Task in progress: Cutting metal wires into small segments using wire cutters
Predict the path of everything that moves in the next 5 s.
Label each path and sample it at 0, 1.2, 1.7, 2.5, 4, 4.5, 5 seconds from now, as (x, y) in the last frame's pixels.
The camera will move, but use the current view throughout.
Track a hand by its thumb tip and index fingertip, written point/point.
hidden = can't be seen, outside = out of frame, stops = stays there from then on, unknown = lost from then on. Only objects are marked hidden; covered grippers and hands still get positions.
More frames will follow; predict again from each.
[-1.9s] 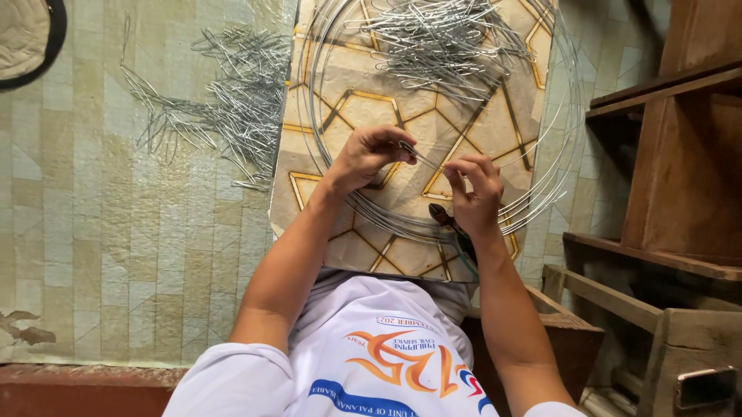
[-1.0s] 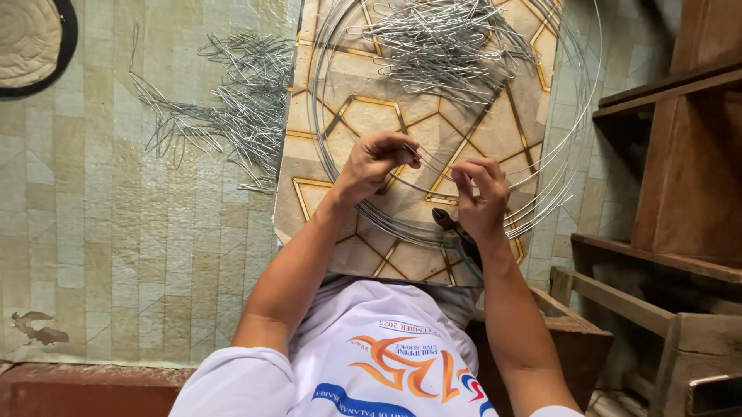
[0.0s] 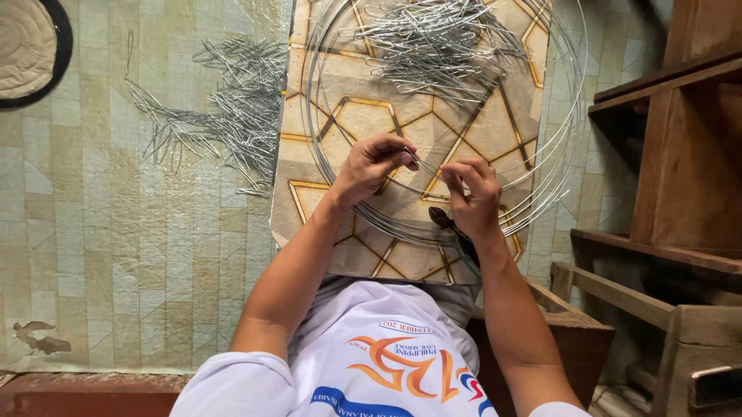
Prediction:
small bunch of cut wire segments: (412, 155) (391, 143) (394, 144) (404, 152) (403, 151) (402, 150) (400, 146)
left hand: (412, 160)/(415, 150) (381, 135)/(385, 131) (384, 136)/(387, 133) (397, 146)/(400, 143) (400, 147)/(403, 145) (397, 144)/(402, 143) (395, 142)/(398, 140)
right hand: (443, 171)/(441, 169) (450, 172)/(458, 159) (450, 169)/(455, 163) (430, 176)/(437, 163) (430, 173)/(440, 160) (430, 168)/(441, 165) (442, 171)/(447, 168)

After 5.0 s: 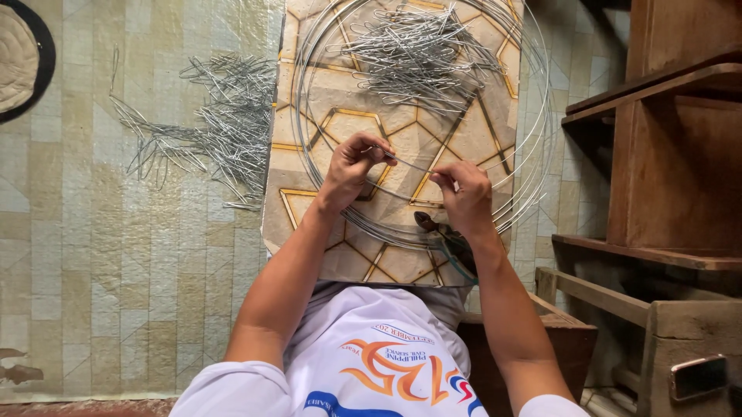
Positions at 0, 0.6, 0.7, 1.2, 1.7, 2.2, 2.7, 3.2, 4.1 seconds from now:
left hand: (383, 149)/(386, 147) (383, 149)/(386, 144) (383, 149)/(385, 144) (373, 144)/(386, 143) (373, 144)/(383, 142) (381, 150)/(389, 146) (403, 168)/(408, 158) (419, 188)/(417, 174) (414, 181)/(412, 171)
right hand: (428, 176)/(433, 173) (428, 176)/(426, 174) (429, 175)/(426, 174) (430, 175)/(427, 175) (429, 175)/(427, 172) (426, 176)/(425, 174) (425, 178)/(423, 175) (415, 179)/(414, 175) (419, 178)/(422, 178)

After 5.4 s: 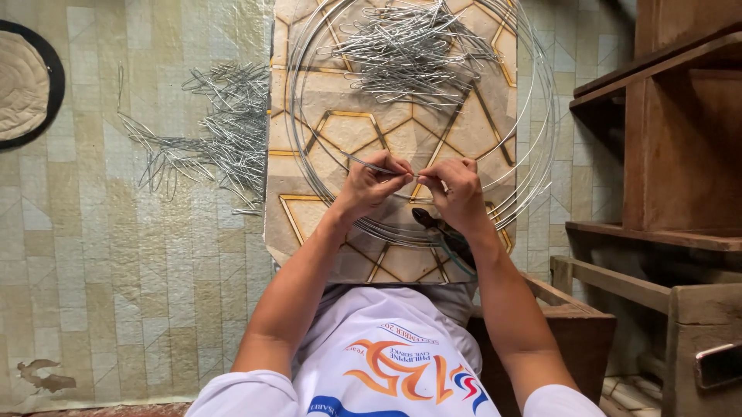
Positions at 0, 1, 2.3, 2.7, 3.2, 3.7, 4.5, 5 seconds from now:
large coil of silver wire: (420, 116) (420, 116) (413, 116) (413, 116) (417, 117) (428, 120) (443, 125) (429, 119)
small bunch of cut wire segments: (377, 167) (372, 171) (371, 170) (376, 177) (419, 208) (369, 157) (393, 139) (386, 136)
left hand: (411, 180)/(406, 173) (411, 187)/(407, 179) (409, 183)/(405, 176) (413, 180)/(410, 177) (416, 188)/(417, 184) (395, 169)/(397, 160) (363, 151)/(373, 141) (422, 176)/(427, 171)

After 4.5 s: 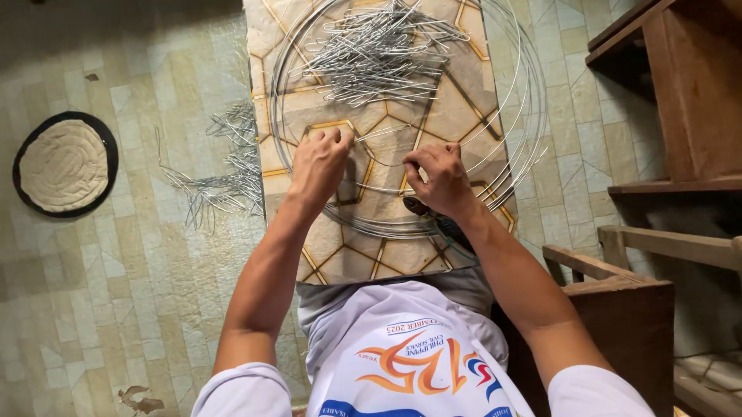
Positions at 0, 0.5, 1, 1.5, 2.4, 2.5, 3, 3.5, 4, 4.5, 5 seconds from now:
large coil of silver wire: (406, 111) (390, 108) (374, 108) (378, 110) (389, 114) stops
left hand: (345, 153)/(351, 142) (396, 164)/(398, 159) (388, 164)/(387, 161) (370, 165)/(378, 166) (381, 175)/(380, 170) (383, 176)/(380, 173) (388, 178)/(384, 173) (384, 167)/(381, 175) (388, 170)/(383, 174) (391, 170)/(383, 175) (392, 169)/(387, 166)
right hand: (404, 164)/(403, 163) (395, 162)/(394, 158) (392, 169)/(437, 135) (378, 161)/(428, 141) (369, 165)/(414, 144) (374, 164)/(416, 146) (386, 159)/(413, 147) (381, 162)/(407, 146) (389, 158)/(405, 149) stops

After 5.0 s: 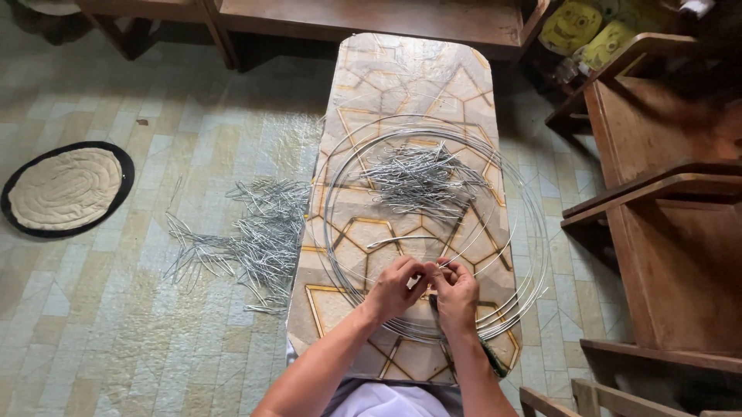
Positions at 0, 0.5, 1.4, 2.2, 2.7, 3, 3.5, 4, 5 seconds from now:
left hand: (431, 275)/(428, 272) (428, 279)/(429, 276) (431, 277)/(434, 273) (430, 279)/(435, 274) (436, 278)/(435, 271) (435, 287)/(439, 281) (408, 284)/(410, 282) (413, 273)/(413, 271) (417, 264)/(400, 236)
right hand: (426, 262)/(437, 260) (432, 262)/(438, 264) (436, 261)/(442, 263) (449, 259)/(450, 263) (477, 253)/(477, 256) (453, 263)/(454, 268) (487, 297)/(489, 285) (436, 328)/(451, 323) (448, 270)/(451, 268)

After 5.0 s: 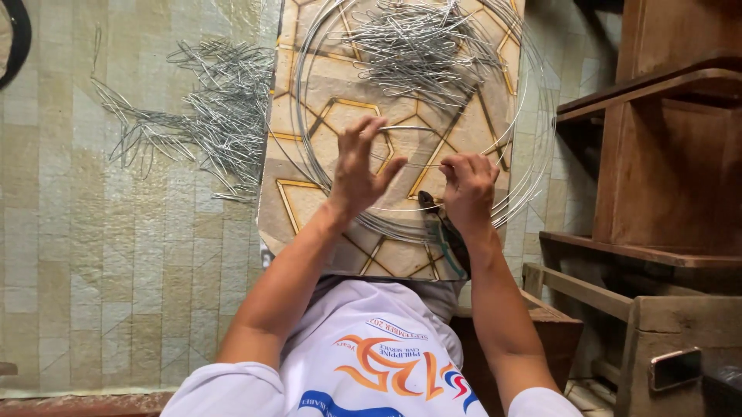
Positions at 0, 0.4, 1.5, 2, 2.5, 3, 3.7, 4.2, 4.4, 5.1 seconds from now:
green-handled wire cutters: (444, 229) (444, 229) (444, 229) (444, 229) (444, 229) (444, 229) (482, 237) (557, 195) (551, 182) (469, 246)
large coil of silver wire: (419, 116) (421, 118) (426, 116) (433, 112) (436, 112) (433, 113) (422, 115) (423, 109) (426, 107) (409, 110)
left hand: (408, 158)/(390, 122) (397, 156)/(395, 149) (405, 166)/(408, 158) (402, 165)/(401, 165) (415, 169)/(407, 169) (416, 172)/(417, 172) (410, 170)/(416, 165) (402, 212)/(402, 206) (392, 215)/(393, 207) (399, 178)/(398, 178)
right hand: (440, 166)/(444, 164) (433, 169)/(438, 161) (432, 169)/(440, 168) (432, 171)/(440, 172) (426, 172)/(433, 175) (438, 172)/(454, 159) (486, 259)/(488, 248) (550, 186)/(549, 195) (542, 171)/(539, 181) (455, 274)/(460, 246)

